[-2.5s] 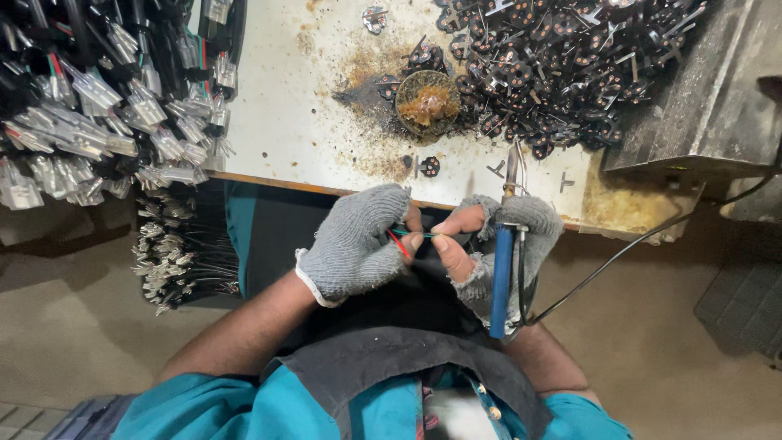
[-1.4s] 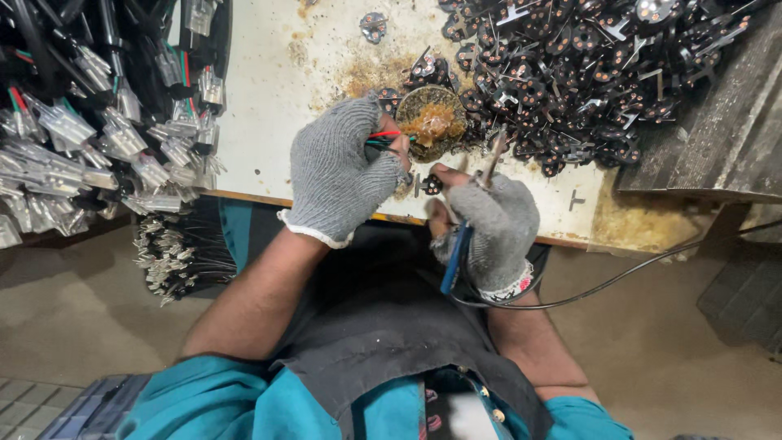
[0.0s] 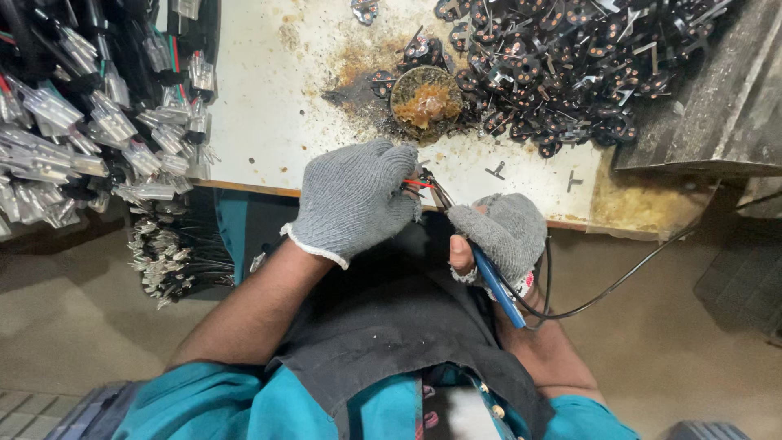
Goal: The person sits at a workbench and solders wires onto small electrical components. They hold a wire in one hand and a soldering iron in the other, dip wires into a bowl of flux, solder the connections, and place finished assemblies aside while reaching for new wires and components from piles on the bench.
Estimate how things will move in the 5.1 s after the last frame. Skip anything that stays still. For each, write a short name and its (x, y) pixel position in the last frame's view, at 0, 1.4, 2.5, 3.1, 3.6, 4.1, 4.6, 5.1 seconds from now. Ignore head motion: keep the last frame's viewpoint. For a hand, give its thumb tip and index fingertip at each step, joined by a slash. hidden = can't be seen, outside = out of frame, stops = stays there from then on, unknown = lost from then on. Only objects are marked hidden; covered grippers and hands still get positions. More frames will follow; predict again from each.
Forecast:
blue-handled soldering iron: (474, 248) (463, 255) (502, 206) (515, 224) (499, 212) (500, 207) (506, 216) (502, 190)
black cable with red and green wires: (409, 185) (413, 185) (415, 184) (404, 204) (410, 201) (413, 206) (401, 205) (362, 119)
small round black contact plate: (424, 176) (424, 176) (424, 177) (427, 182) (428, 174) (428, 181) (418, 172) (380, 82)
left hand: (410, 194)/(406, 171) (417, 194)/(409, 168) (414, 196)/(407, 168) (401, 213)/(404, 202) (416, 205)/(410, 196) (413, 215)/(413, 201) (420, 216)/(407, 206) (386, 124)/(366, 117)
right hand: (449, 234)/(455, 215) (440, 240)/(444, 246) (461, 189)/(494, 160) (448, 214)/(481, 197) (436, 209)/(484, 186) (436, 217)/(498, 181) (434, 214)/(492, 188) (450, 166)/(462, 168)

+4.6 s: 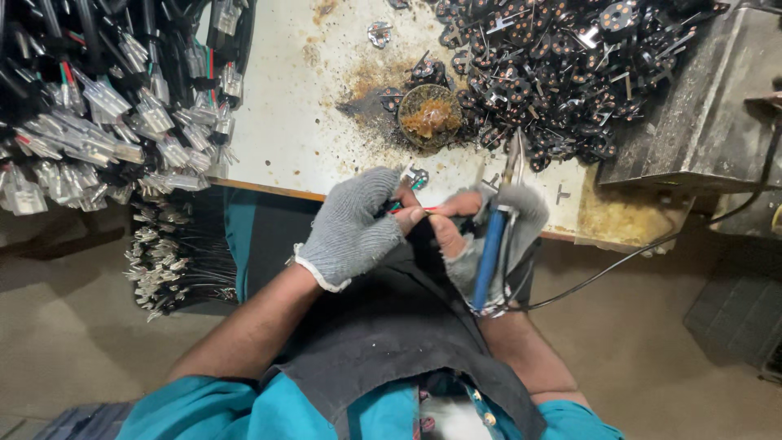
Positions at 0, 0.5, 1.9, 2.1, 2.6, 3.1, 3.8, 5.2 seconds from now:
blue-handled soldering iron: (499, 220) (495, 196) (491, 212) (492, 221) (455, 218) (458, 205) (455, 250) (458, 252)
black cable with red and green wires: (401, 208) (368, 127) (367, 197) (379, 213) (399, 213) (393, 189) (389, 193) (397, 192)
small round black contact plate: (418, 178) (387, 95) (404, 176) (420, 199) (415, 206) (409, 182) stops
left hand: (419, 219)/(406, 210) (390, 133)/(372, 126) (387, 210)/(377, 201) (402, 228)/(388, 222) (397, 234)/(389, 218) (404, 193)/(390, 182) (399, 192)/(394, 179) (404, 187)/(400, 177)
right hand: (432, 218)/(486, 193) (447, 174)/(458, 175) (430, 199)/(447, 182) (420, 218)/(444, 191) (420, 210)/(420, 195) (416, 198)/(425, 178) (423, 251)/(435, 218) (431, 238)/(434, 218)

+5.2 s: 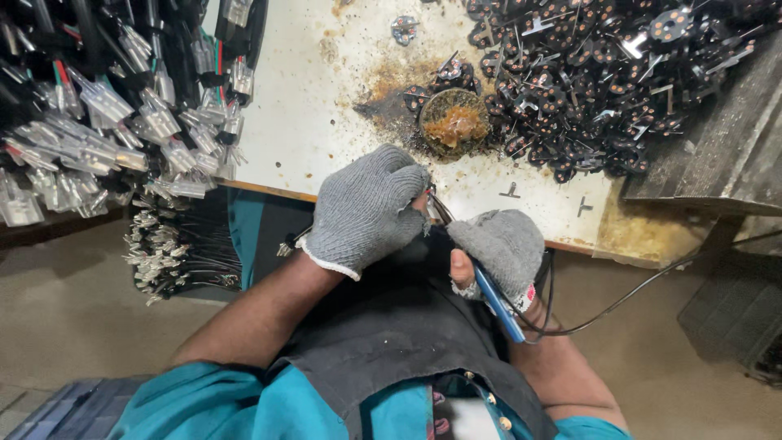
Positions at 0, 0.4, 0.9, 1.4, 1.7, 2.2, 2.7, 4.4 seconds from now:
blue-handled soldering iron: (477, 266) (476, 265) (474, 268) (560, 201) (546, 205) (497, 204) (490, 221) (491, 218)
small round black contact plate: hidden hidden hidden (514, 149) (492, 188) (471, 171) (468, 173) (458, 187)
right hand: (449, 251)/(453, 230) (453, 249)/(452, 231) (454, 250)/(456, 234) (527, 171)/(551, 156) (495, 179)/(513, 171) (469, 188)/(475, 178) (464, 189)/(467, 194) (456, 199)/(469, 185)

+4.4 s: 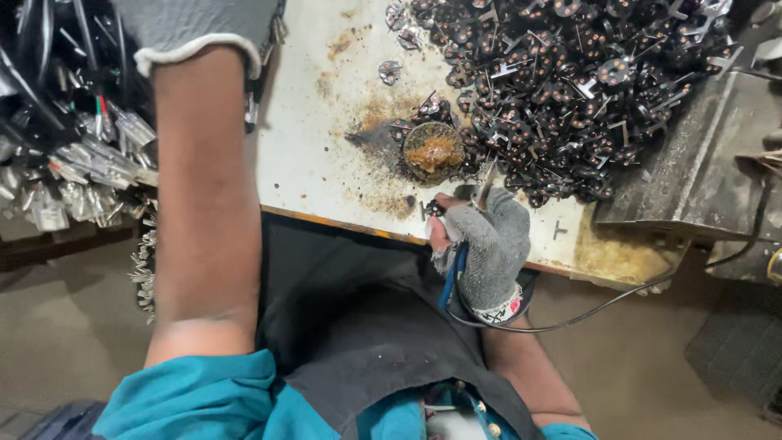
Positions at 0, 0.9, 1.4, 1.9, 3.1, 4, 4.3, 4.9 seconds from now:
blue-handled soldering iron: (466, 238) (492, 285) (511, 285) (498, 306) (499, 243) (485, 270) (469, 287) (450, 295)
black cable with red and green wires: hidden (402, 278) (405, 260) (402, 264) (357, 191) (390, 234) (392, 231) (397, 229)
right hand: (434, 220)/(444, 208) (438, 279)/(437, 272) (447, 273)/(452, 265) (432, 280)/(436, 277) (452, 219)/(473, 216) (443, 282)/(455, 240) (439, 284)/(450, 255) (427, 275)/(437, 277)

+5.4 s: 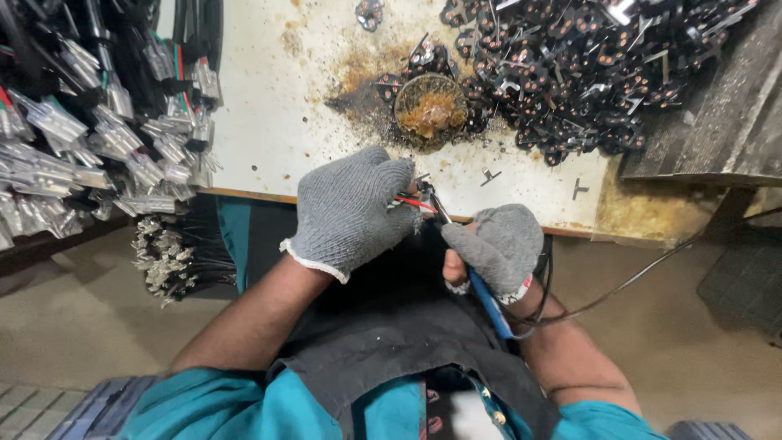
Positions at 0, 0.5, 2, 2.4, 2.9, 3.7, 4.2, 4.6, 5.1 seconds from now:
blue-handled soldering iron: (467, 263) (468, 266) (482, 209) (503, 227) (495, 226) (503, 219) (503, 226) (500, 233) (502, 226)
small round black contact plate: (424, 187) (424, 187) (417, 193) (424, 185) (416, 177) (428, 181) (424, 171) (405, 183) (371, 53)
black cable with red and green wires: (402, 200) (402, 200) (398, 202) (402, 198) (404, 215) (410, 212) (409, 213) (406, 224) (365, 126)
left hand: (418, 209)/(402, 189) (418, 209)/(404, 192) (408, 208)/(402, 184) (408, 211)/(401, 207) (406, 225)/(402, 216) (421, 224)/(412, 215) (421, 222)/(413, 212) (418, 235)/(416, 226) (394, 133)/(378, 127)
right hand: (443, 243)/(449, 242) (441, 245)/(457, 269) (442, 196)/(457, 183) (436, 226)/(466, 208) (435, 206)/(446, 216) (436, 217)/(454, 215) (435, 215)/(456, 209) (446, 216)/(457, 217) (451, 191)/(458, 190)

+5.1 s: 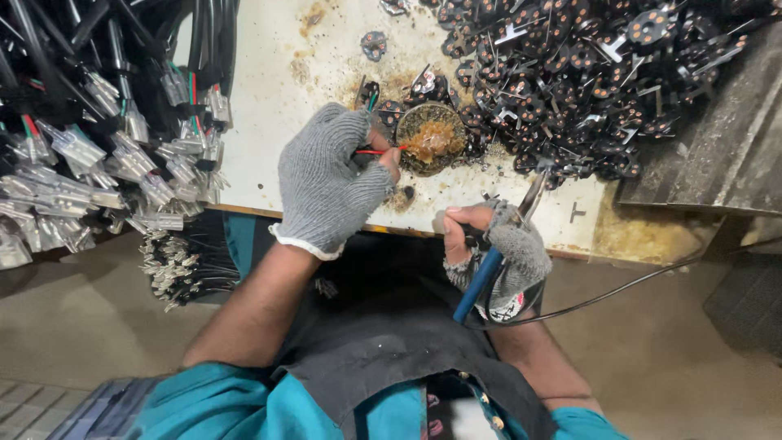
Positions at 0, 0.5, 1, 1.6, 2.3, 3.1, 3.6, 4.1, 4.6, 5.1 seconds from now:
blue-handled soldering iron: (499, 251) (491, 255) (497, 252) (464, 236) (461, 247) (460, 288) (462, 286) (462, 288) (463, 289) (550, 259)
small round black contact plate: (370, 92) (411, 206) (442, 235) (414, 211) stops
black cable with red and green wires: (367, 152) (376, 248) (401, 256) (387, 222) (390, 228) stops
left hand: (394, 158)/(379, 153) (402, 272)/(388, 263) (410, 288)/(402, 277) (401, 228)/(389, 216) (407, 228)/(403, 208) (407, 233)/(401, 212) (410, 224)/(404, 209) (408, 226)/(401, 211) stops
right hand: (449, 214)/(455, 215) (428, 242)/(447, 212) (435, 241)/(438, 226) (422, 231)/(432, 207) (416, 246)/(430, 215) (437, 268)/(443, 266) (449, 267)/(446, 263) (447, 273)/(441, 261) (445, 275)/(440, 268) (508, 272)/(537, 214)

